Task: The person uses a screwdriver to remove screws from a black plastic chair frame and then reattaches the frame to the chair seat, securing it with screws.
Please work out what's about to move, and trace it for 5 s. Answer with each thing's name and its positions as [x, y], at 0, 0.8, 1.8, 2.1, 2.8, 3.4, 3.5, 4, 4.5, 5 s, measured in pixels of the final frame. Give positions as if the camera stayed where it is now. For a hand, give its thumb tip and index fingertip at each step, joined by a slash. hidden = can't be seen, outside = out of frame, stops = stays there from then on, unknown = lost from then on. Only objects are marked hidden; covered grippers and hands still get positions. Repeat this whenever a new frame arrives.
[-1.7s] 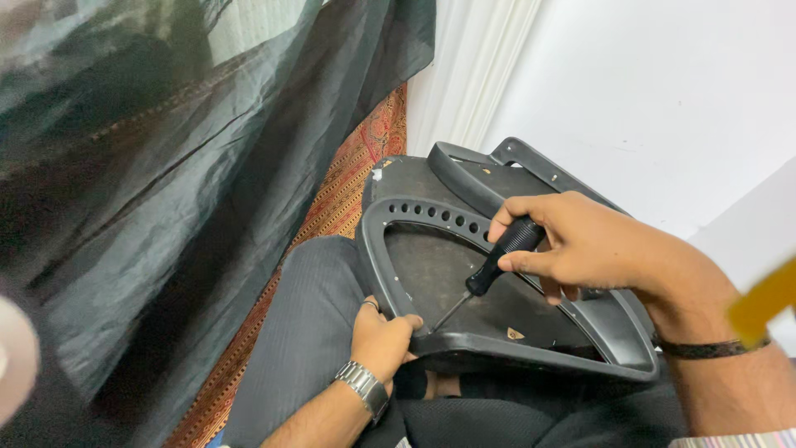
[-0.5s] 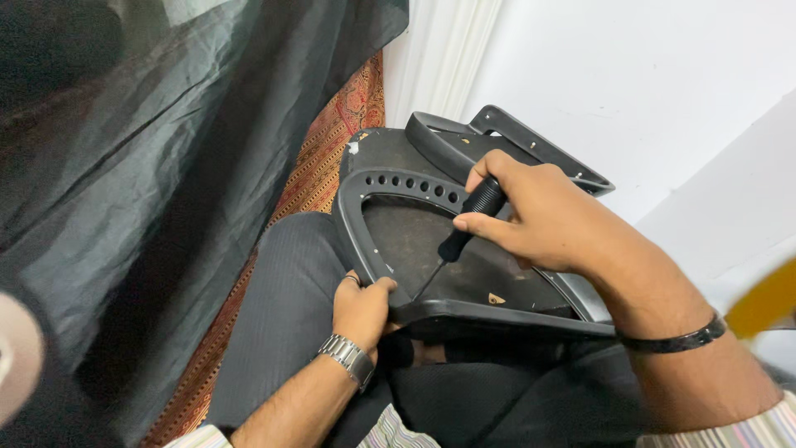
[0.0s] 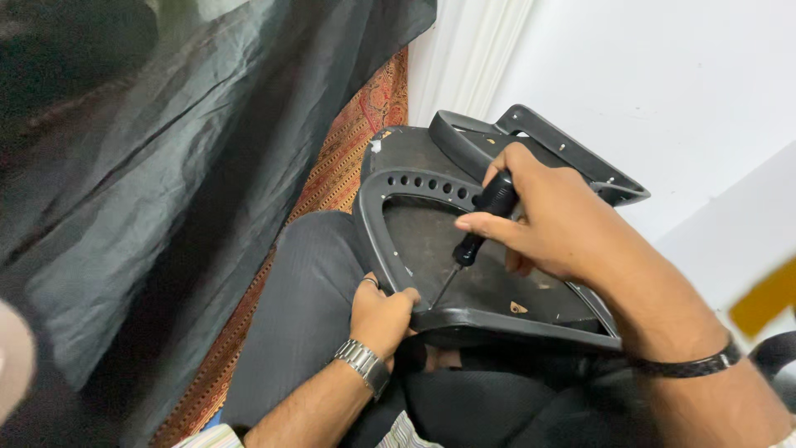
black-handled screwdriver: [473, 243] [492, 252] [494, 252] [497, 251] [480, 245] [482, 236] [487, 238] stops
left hand: [415, 292]/[405, 279] [428, 307]/[407, 277] [415, 295]/[410, 283] [417, 294]/[412, 284] [418, 290]/[413, 282] stops
right hand: [477, 228]/[509, 199] [506, 232]/[545, 234] [519, 238]/[532, 224] [495, 250]/[506, 208] [480, 242]/[475, 202] [499, 223]/[496, 167] [510, 229]/[506, 172] [494, 245]/[492, 164] [498, 245]/[489, 186] [493, 231]/[504, 181]

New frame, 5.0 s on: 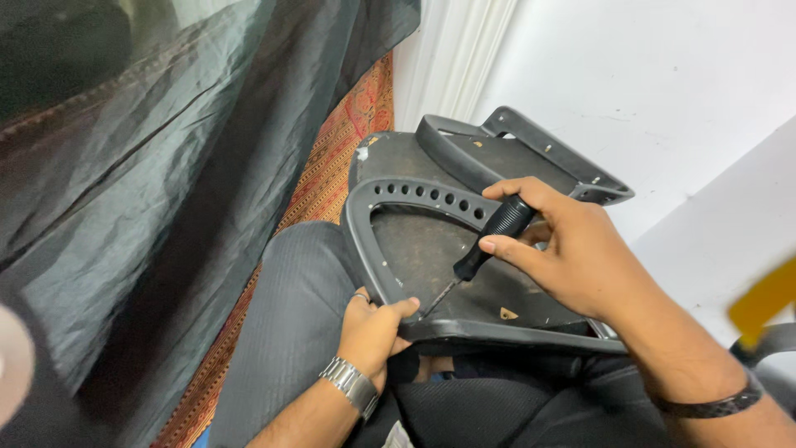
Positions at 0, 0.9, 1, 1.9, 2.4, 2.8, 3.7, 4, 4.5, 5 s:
black-handled screwdriver: [478, 255] [482, 260] [482, 262] [481, 265] [477, 266] [472, 260] [473, 260] [516, 231] [736, 173] [786, 194]
left hand: [414, 301]/[396, 287] [421, 314]/[401, 290] [420, 315]/[399, 295] [410, 314]/[399, 292] [409, 313]/[396, 291] [407, 311]/[394, 285] [406, 312]/[392, 289] [404, 309]/[392, 291] [403, 306]/[375, 279] [419, 252]/[359, 191]
right hand: [482, 244]/[490, 194] [491, 252]/[484, 209] [508, 256]/[493, 212] [502, 269]/[490, 236] [474, 259]/[489, 234] [470, 255]/[487, 204] [457, 226]/[502, 222] [519, 202]/[574, 183] [713, 163]/[713, 161] [562, 227]/[566, 183]

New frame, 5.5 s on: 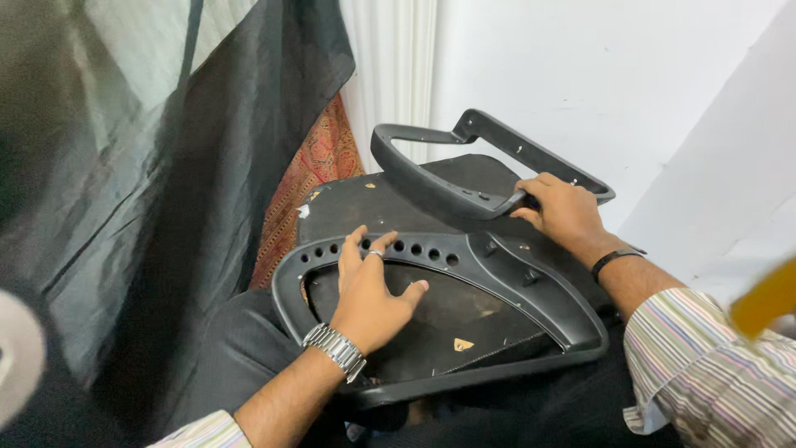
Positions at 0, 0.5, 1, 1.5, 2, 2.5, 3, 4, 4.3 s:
black-handled screwdriver: [750, 189] outside hidden hidden hidden hidden outside outside hidden
black plastic armrest frame: [485, 167] [708, 88] outside outside outside outside outside stops
left hand: [422, 287]/[390, 235] [651, 164]/[607, 153] outside outside outside outside/[764, 269] [684, 285]/[652, 263] [575, 280]/[559, 271] [480, 225]/[470, 225]
right hand: [514, 216]/[519, 187] [743, 205]/[773, 167] outside outside outside outside outside outside [668, 300]/[682, 281]

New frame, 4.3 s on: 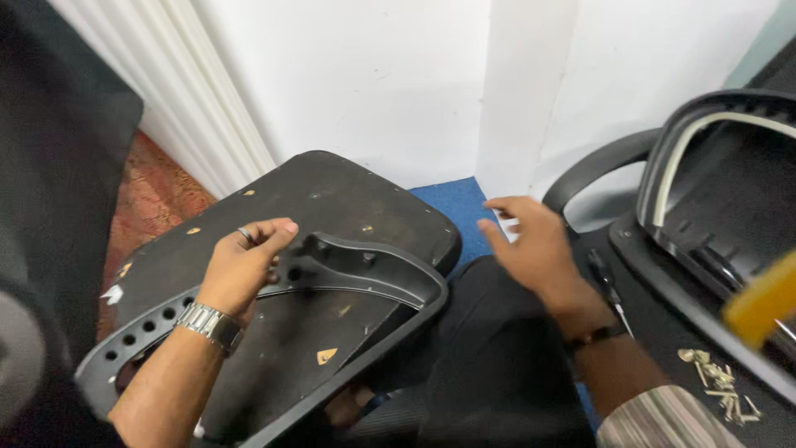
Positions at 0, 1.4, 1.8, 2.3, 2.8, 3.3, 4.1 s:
black plastic armrest frame: [267, 336] [263, 361] [301, 367] [287, 369] [302, 367] [293, 379] [280, 235]
left hand: [290, 229]/[291, 230] [104, 375]/[135, 379] [165, 381]/[193, 415] [174, 370]/[225, 396] [224, 374]/[226, 415] [233, 356]/[229, 406] [180, 303]/[247, 299]
right hand: [483, 226]/[490, 203] [292, 363]/[274, 318] [298, 344]/[267, 281] [299, 320]/[278, 279] [310, 343]/[290, 309] [325, 343]/[295, 313] [205, 206]/[296, 149]

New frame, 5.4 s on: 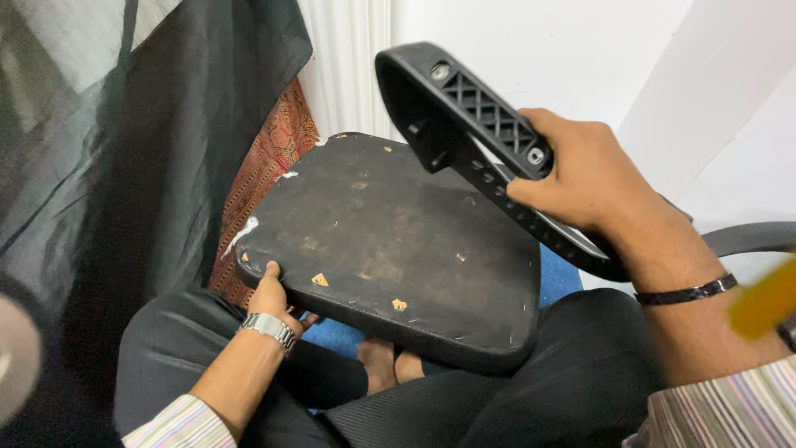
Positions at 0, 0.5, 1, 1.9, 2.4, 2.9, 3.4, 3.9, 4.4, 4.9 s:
black plastic armrest frame: [516, 168] [350, 224] [457, 113] [464, 159] [449, 175] [482, 188] [495, 206] [490, 209] [473, 287] [466, 312]
worn black chair seat: [392, 246] [389, 258] [383, 243] [408, 262] [395, 257] [413, 260] [389, 238] [380, 232] [380, 244] [393, 252]
left hand: [272, 263]/[288, 276] [252, 261]/[287, 267] [347, 286]/[302, 299] [305, 303]/[309, 305] [302, 298]/[293, 310] [303, 247]/[301, 262] [271, 260]/[243, 272] [283, 272]/[259, 282] [290, 273]/[274, 281] [295, 261]/[262, 267]
right hand: [517, 185]/[515, 119] [392, 200]/[339, 183] [501, 105]/[500, 73] [459, 172]/[477, 160] [448, 185]/[454, 165] [477, 192]/[487, 188] [482, 197]/[485, 227] [475, 200]/[470, 225] [449, 254]/[440, 275] [438, 277]/[452, 325]

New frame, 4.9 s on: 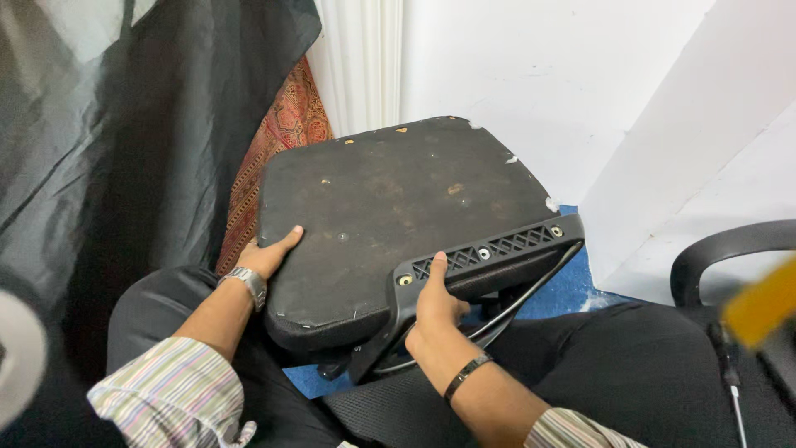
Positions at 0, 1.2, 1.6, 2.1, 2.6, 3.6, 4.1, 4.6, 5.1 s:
black plastic armrest frame: [470, 289] [435, 312] [426, 313] [424, 311] [427, 313] [433, 309] [445, 303] [445, 309] [450, 313]
worn black chair seat: [398, 224] [403, 217] [398, 211] [400, 209] [399, 212] [391, 209] [415, 206] [409, 210] [400, 220]
left hand: [301, 231]/[268, 237] [287, 242]/[253, 240] [292, 247]/[250, 239] [289, 240]/[251, 235] [285, 242]/[249, 243] [286, 248]/[240, 241] [283, 274]/[297, 272] [352, 322]/[350, 329] [264, 228]/[291, 237]
right hand: [444, 252]/[456, 301] [517, 248]/[546, 261] [504, 236]/[548, 224] [425, 304]/[413, 259] [433, 320]/[412, 271] [434, 307]/[426, 266] [446, 307]/[430, 252] [446, 304]/[435, 256] [453, 315]/[443, 273]

